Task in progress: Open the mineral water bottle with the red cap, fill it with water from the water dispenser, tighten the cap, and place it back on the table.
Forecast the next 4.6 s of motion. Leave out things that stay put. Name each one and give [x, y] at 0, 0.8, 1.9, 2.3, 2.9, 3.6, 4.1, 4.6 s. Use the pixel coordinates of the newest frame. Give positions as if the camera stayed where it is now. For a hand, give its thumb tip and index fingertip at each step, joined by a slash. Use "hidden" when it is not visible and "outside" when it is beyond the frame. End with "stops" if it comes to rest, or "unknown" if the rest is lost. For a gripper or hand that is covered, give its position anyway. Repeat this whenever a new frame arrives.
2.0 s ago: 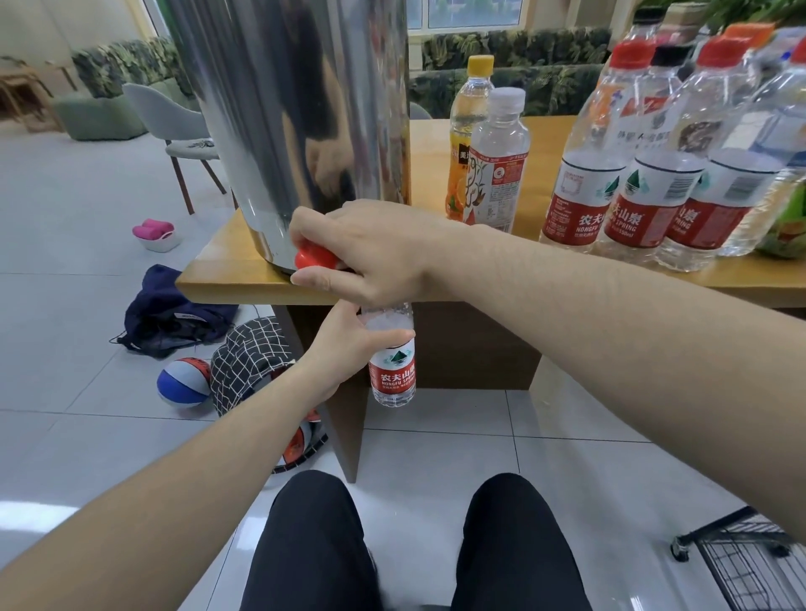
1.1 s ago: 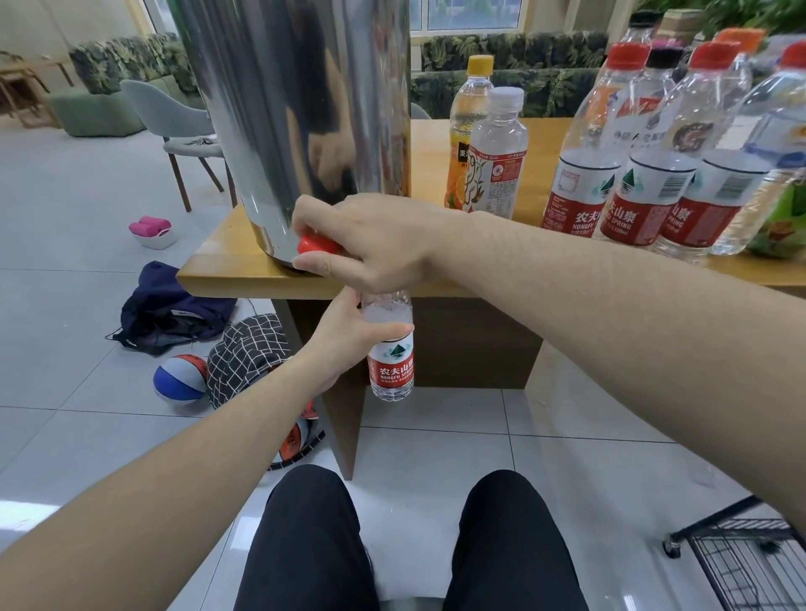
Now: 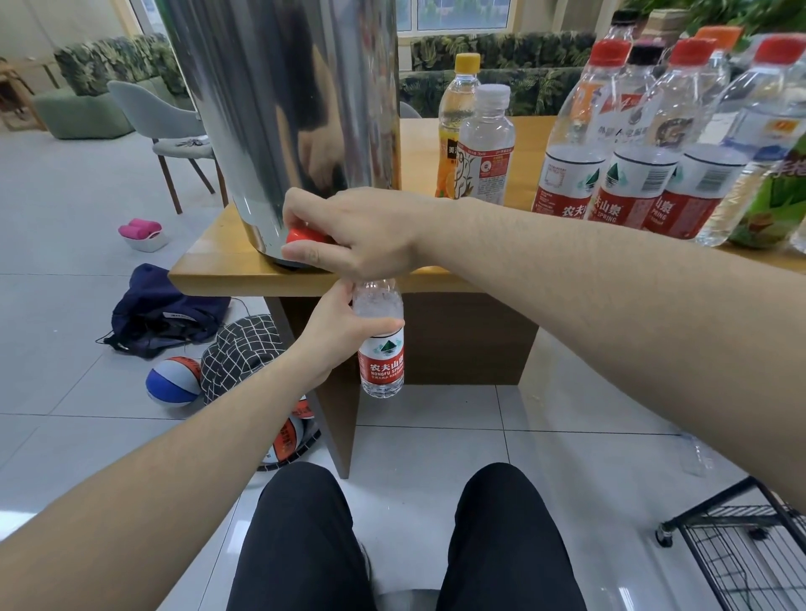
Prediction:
clear water bottle with red and white label: [380, 334] [380, 335] [378, 333] [376, 331] [384, 357] [439, 359] [467, 351] [491, 330]
red bottle cap: [305, 234] [304, 234] [314, 163] [318, 139] [384, 205] [460, 280] [487, 267] hidden
left hand: [403, 316]/[378, 279] [402, 316]/[377, 281] [400, 318]/[376, 279] [399, 318]/[376, 278] [408, 346]/[386, 305] [461, 349]/[443, 296] [487, 347]/[472, 287] [511, 323]/[496, 265]
right hand: [286, 249]/[288, 220] [287, 248]/[290, 220] [278, 178]/[292, 189] [305, 115]/[311, 152] [401, 177]/[407, 189] [433, 288]/[437, 268] [441, 274]/[471, 261] [447, 209]/[486, 231]

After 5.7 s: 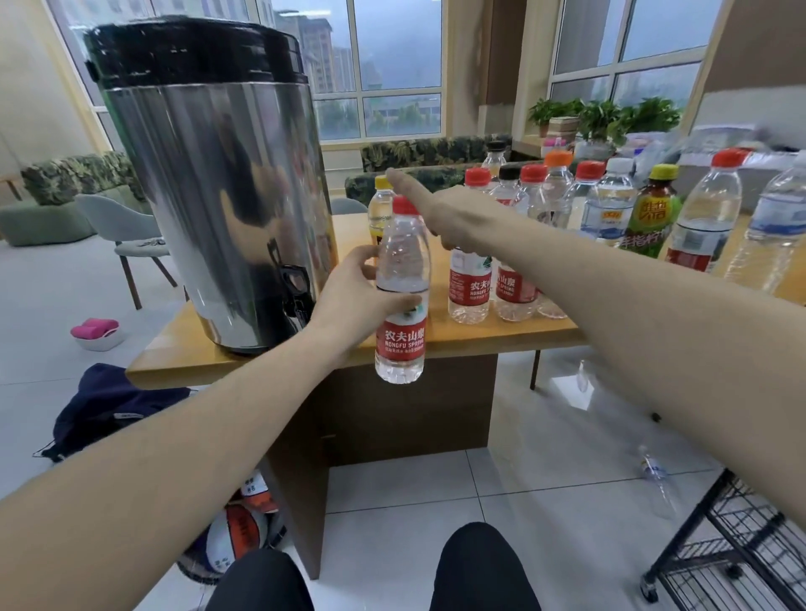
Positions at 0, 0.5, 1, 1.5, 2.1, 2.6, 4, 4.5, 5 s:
clear water bottle with red and white label: [403, 296] [401, 267] [399, 249] [403, 238] stops
red bottle cap: [404, 205] [392, 190] [392, 179] [396, 174] stops
clear water bottle with red and white label: [471, 256] [471, 256] [471, 256] [471, 256] [472, 240] [446, 266] [380, 430] [328, 458] [301, 447]
red bottle cap: [477, 176] [477, 176] [477, 176] [477, 176] [475, 174] [455, 184] [415, 391] [364, 395] [331, 320]
left hand: [421, 294]/[383, 245] [413, 266]/[377, 230] [415, 256]/[381, 218] [421, 257]/[370, 224] [496, 276]/[446, 243] [463, 298]/[430, 257] [398, 454]/[379, 393] [363, 474]/[341, 408] [340, 456]/[317, 402]
right hand: [397, 170]/[430, 238] [459, 283]/[487, 304] [459, 288]/[487, 300] [465, 290]/[484, 297] [483, 310]/[498, 314] [489, 289]/[489, 308] [399, 354]/[435, 393] [358, 391]/[361, 379] [342, 330]/[349, 324]

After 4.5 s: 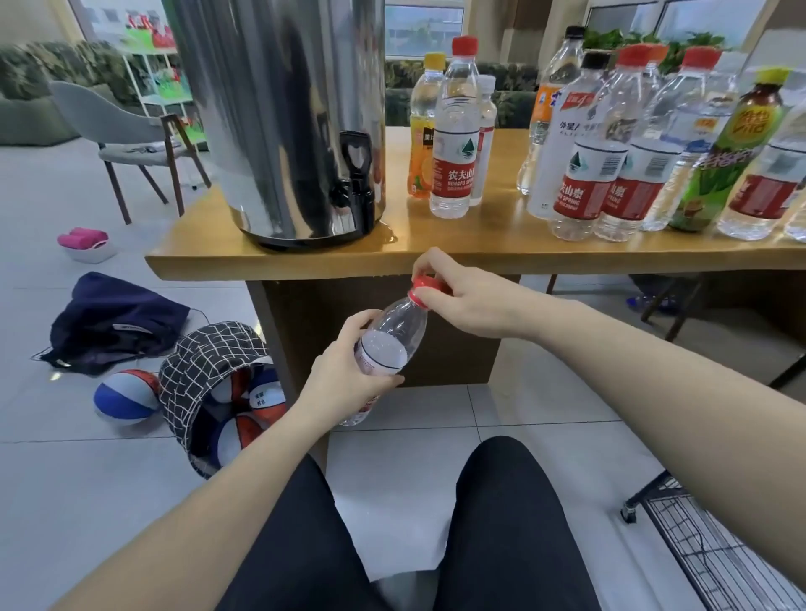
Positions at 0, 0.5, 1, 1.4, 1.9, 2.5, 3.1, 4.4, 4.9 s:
clear water bottle with red and white label: [384, 352] [358, 341] [353, 314] [359, 315] [364, 313] stops
red bottle cap: [427, 289] [393, 203] [360, 118] [315, 124] [316, 162] [309, 198] hidden [311, 200] [307, 198]
left hand: [404, 379]/[381, 313] [380, 361]/[354, 307] [376, 325]/[344, 278] [380, 322]/[350, 278] [383, 319]/[352, 278] [386, 320]/[355, 280] stops
right hand: [412, 289]/[413, 278] [401, 218]/[405, 215] [348, 72]/[343, 108] [310, 107]/[315, 131] [297, 159]/[304, 161] [291, 201]/[306, 205] [292, 196]/[306, 206] [288, 200]/[305, 206] [288, 202]/[304, 204]

